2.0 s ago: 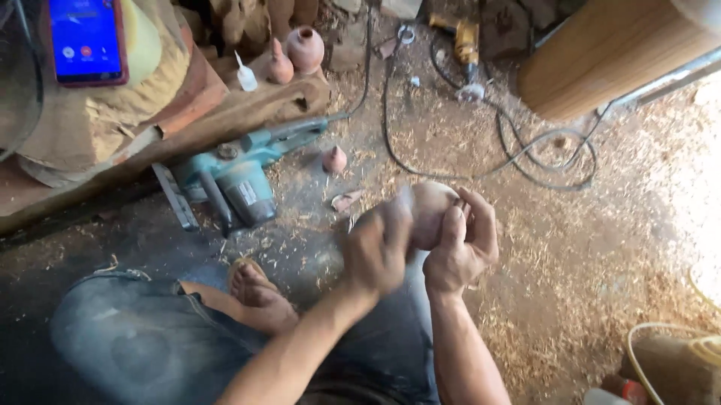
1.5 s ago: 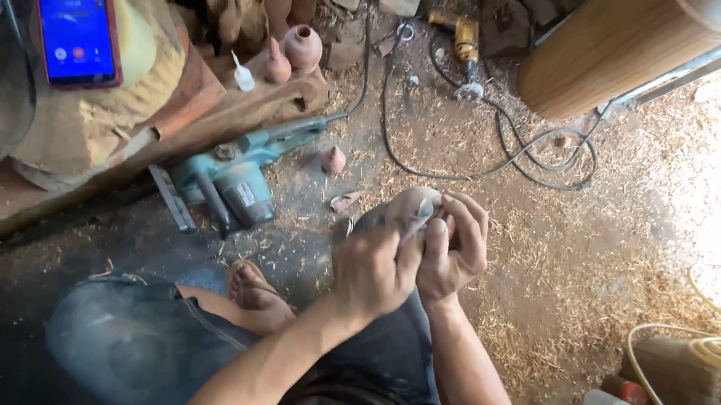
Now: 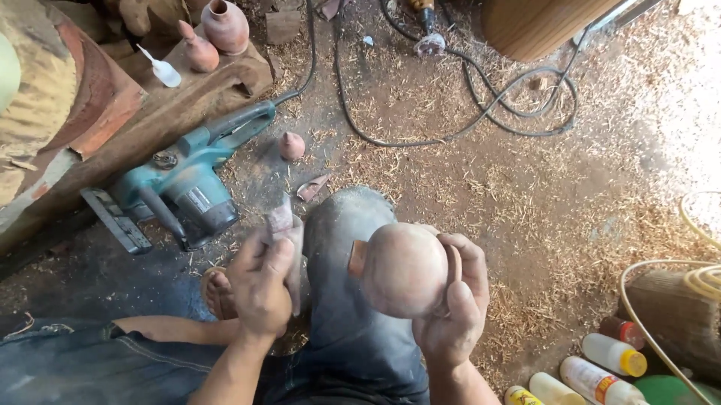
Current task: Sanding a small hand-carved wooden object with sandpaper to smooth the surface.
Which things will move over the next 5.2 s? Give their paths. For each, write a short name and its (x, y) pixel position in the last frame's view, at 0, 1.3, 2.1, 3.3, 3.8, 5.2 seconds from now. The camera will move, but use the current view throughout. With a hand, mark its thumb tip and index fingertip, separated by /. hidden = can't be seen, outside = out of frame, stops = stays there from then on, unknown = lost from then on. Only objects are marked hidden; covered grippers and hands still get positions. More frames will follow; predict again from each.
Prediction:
small round wooden vase: (403, 270) (387, 239) (388, 235) (392, 224) (376, 224) (390, 214)
rolled pale sandpaper: (287, 239) (342, 244) (343, 238) (352, 215) (358, 247) (305, 223)
left hand: (280, 246)/(295, 238) (355, 254)/(349, 281) (355, 246)/(354, 267) (354, 217)/(346, 251) (375, 259)/(364, 277) (308, 229)/(316, 237)
right hand: (454, 287)/(446, 237) (398, 244)/(413, 211) (399, 235)/(412, 205) (409, 225)/(412, 204) (404, 223)/(403, 198) (401, 183)/(369, 165)

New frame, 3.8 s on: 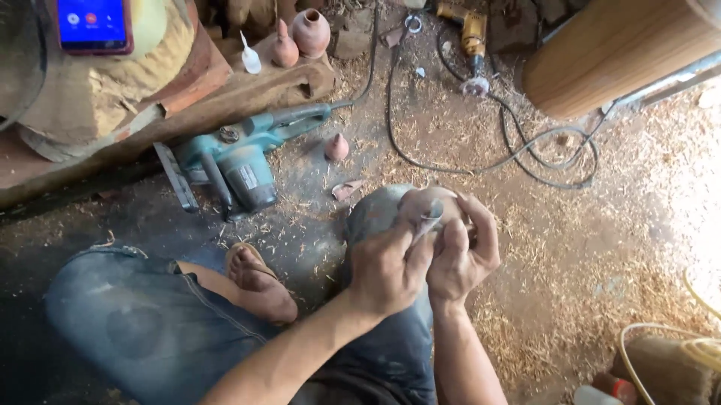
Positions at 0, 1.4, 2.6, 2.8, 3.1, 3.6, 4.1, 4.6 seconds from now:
small round wooden vase: (430, 214) (444, 208) (435, 194) (405, 188) (395, 189) (427, 183) (420, 199) (442, 222)
rolled pale sandpaper: (426, 222) (384, 193) (430, 168) (395, 147) (380, 140) (422, 193) (415, 145) (412, 180)
left hand: (441, 232)/(423, 249) (388, 197)/(388, 209) (433, 171)/(414, 193) (402, 148)/(381, 169) (383, 138)/(365, 159) (429, 202)/(412, 213) (423, 150)/(396, 171) (412, 167)/(404, 213)
right hand: (457, 216)/(459, 196) (461, 182)/(433, 163) (446, 157)/(438, 153) (412, 151)/(409, 145) (409, 154)/(398, 151) (442, 153)/(422, 151) (438, 171)/(425, 163) (460, 234)/(481, 222)

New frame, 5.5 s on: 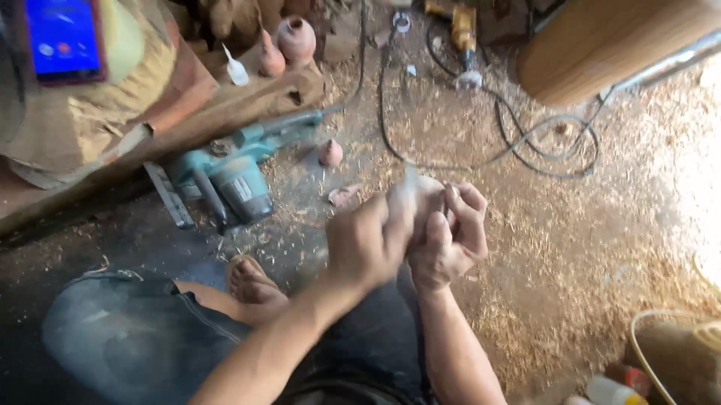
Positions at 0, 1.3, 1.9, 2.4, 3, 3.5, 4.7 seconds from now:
small round wooden vase: (426, 209) (438, 225) (414, 220) (425, 226) (427, 221) (421, 217) (415, 225)
rolled pale sandpaper: (404, 197) (422, 206) (404, 149) (417, 254) (410, 196) (407, 225) (401, 168)
left hand: (406, 204)/(390, 229) (439, 207)/(427, 211) (400, 162)/(383, 184) (429, 253)/(405, 258) (411, 205)/(408, 211) (409, 225)/(408, 207) (411, 172)/(395, 191)
right hand: (434, 216)/(447, 194) (419, 234)/(451, 197) (405, 243)/(438, 194) (426, 248)/(452, 214) (420, 222)/(435, 204) (441, 218)/(448, 203) (450, 209)/(447, 194)

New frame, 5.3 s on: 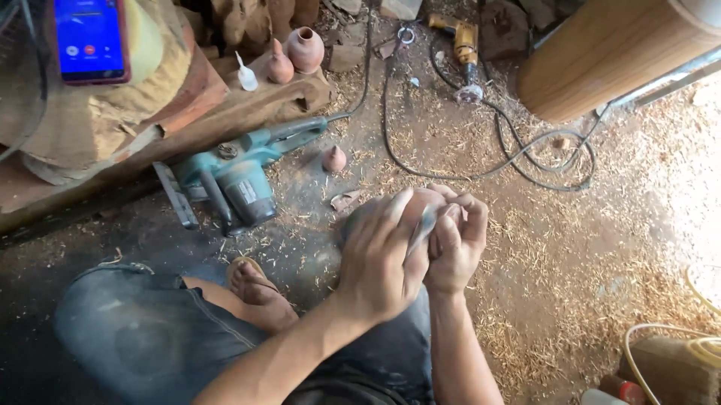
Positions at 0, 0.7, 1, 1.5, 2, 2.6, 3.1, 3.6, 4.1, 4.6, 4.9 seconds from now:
small round wooden vase: (422, 216) (433, 220) (423, 216) (414, 222) (423, 217) (432, 225) (447, 240) (428, 212) (428, 203) (424, 210) (425, 218)
rolled pale sandpaper: (422, 230) (424, 181) (407, 213) (411, 257) (427, 224) (342, 217) (347, 220) (413, 186) (416, 171) (415, 172) (423, 180)
left hand: (426, 233)/(423, 214) (433, 184)/(413, 198) (413, 219)/(409, 197) (424, 246)/(402, 255) (430, 229)/(432, 199) (342, 199)/(363, 212) (350, 222)/(350, 226) (419, 179)/(398, 207) (421, 166)/(399, 190) (417, 178)/(399, 195) (425, 191)/(400, 210)
right hand: (443, 218)/(451, 201) (429, 219)/(445, 205) (429, 223)/(444, 206) (449, 227)/(447, 206) (444, 219)/(445, 209) (460, 254)/(461, 199) (439, 279)/(467, 205) (461, 197)/(444, 183) (448, 192)/(433, 176) (446, 203)/(430, 180) (440, 210)/(429, 187)

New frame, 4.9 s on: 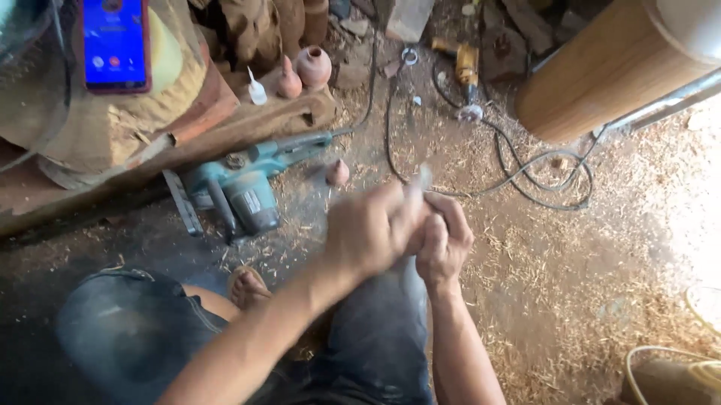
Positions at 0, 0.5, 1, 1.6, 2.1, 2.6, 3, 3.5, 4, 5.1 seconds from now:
small round wooden vase: (419, 227) (422, 239) (418, 238) (428, 235) (414, 238) (424, 230) (417, 240) (425, 233) (419, 242) (444, 260)
rolled pale sandpaper: (416, 191) (361, 229) (376, 217) (400, 226) (403, 186) (403, 217) (409, 196) (404, 229) (398, 214) (373, 249)
left hand: (418, 201)/(394, 219) (352, 201)/(372, 240) (377, 195)/(378, 223) (414, 230)/(395, 254) (407, 195)/(388, 210) (418, 222)/(406, 240) (413, 204)/(396, 217) (411, 242)/(415, 213) (411, 221)/(396, 239) (376, 241)/(387, 250)
right hand: (433, 220)/(422, 198) (456, 239)/(430, 210) (451, 262)/(443, 205) (440, 238)/(442, 214) (408, 230)/(424, 205) (432, 217)/(434, 199) (427, 230)/(440, 185) (425, 229)/(438, 205) (417, 225)/(434, 220) (484, 257)/(468, 229)

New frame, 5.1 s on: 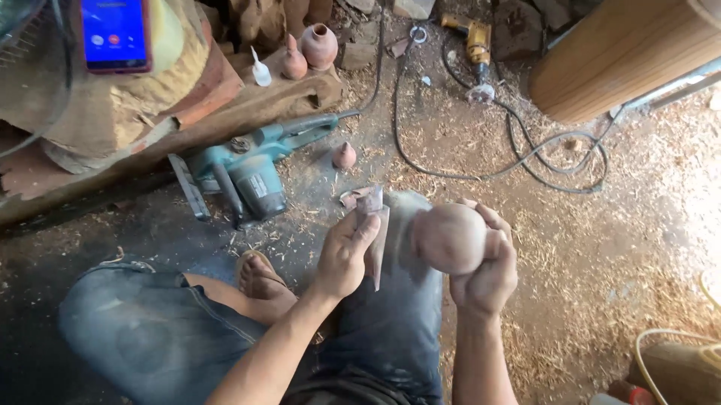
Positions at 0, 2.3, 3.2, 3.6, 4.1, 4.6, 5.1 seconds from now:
small round wooden vase: (451, 239) (492, 228) (459, 218) (457, 220) (460, 224) stops
rolled pale sandpaper: (375, 227) (307, 175) stops
folded brownish sandpaper: hidden hidden (429, 184) (437, 172) (435, 212) (435, 179) (434, 132)
left hand: (377, 219)/(389, 229) (367, 182)/(367, 169) (433, 185)/(434, 178) (444, 180)/(433, 179) (442, 222)/(427, 223) (442, 182)/(447, 171) (443, 149)/(436, 153)
right hand: (493, 235)/(477, 206) (467, 232)/(504, 197) (428, 247)/(467, 184) (438, 241)/(450, 189) (444, 260)/(463, 186) (440, 256)/(459, 186) (449, 256)/(470, 191)

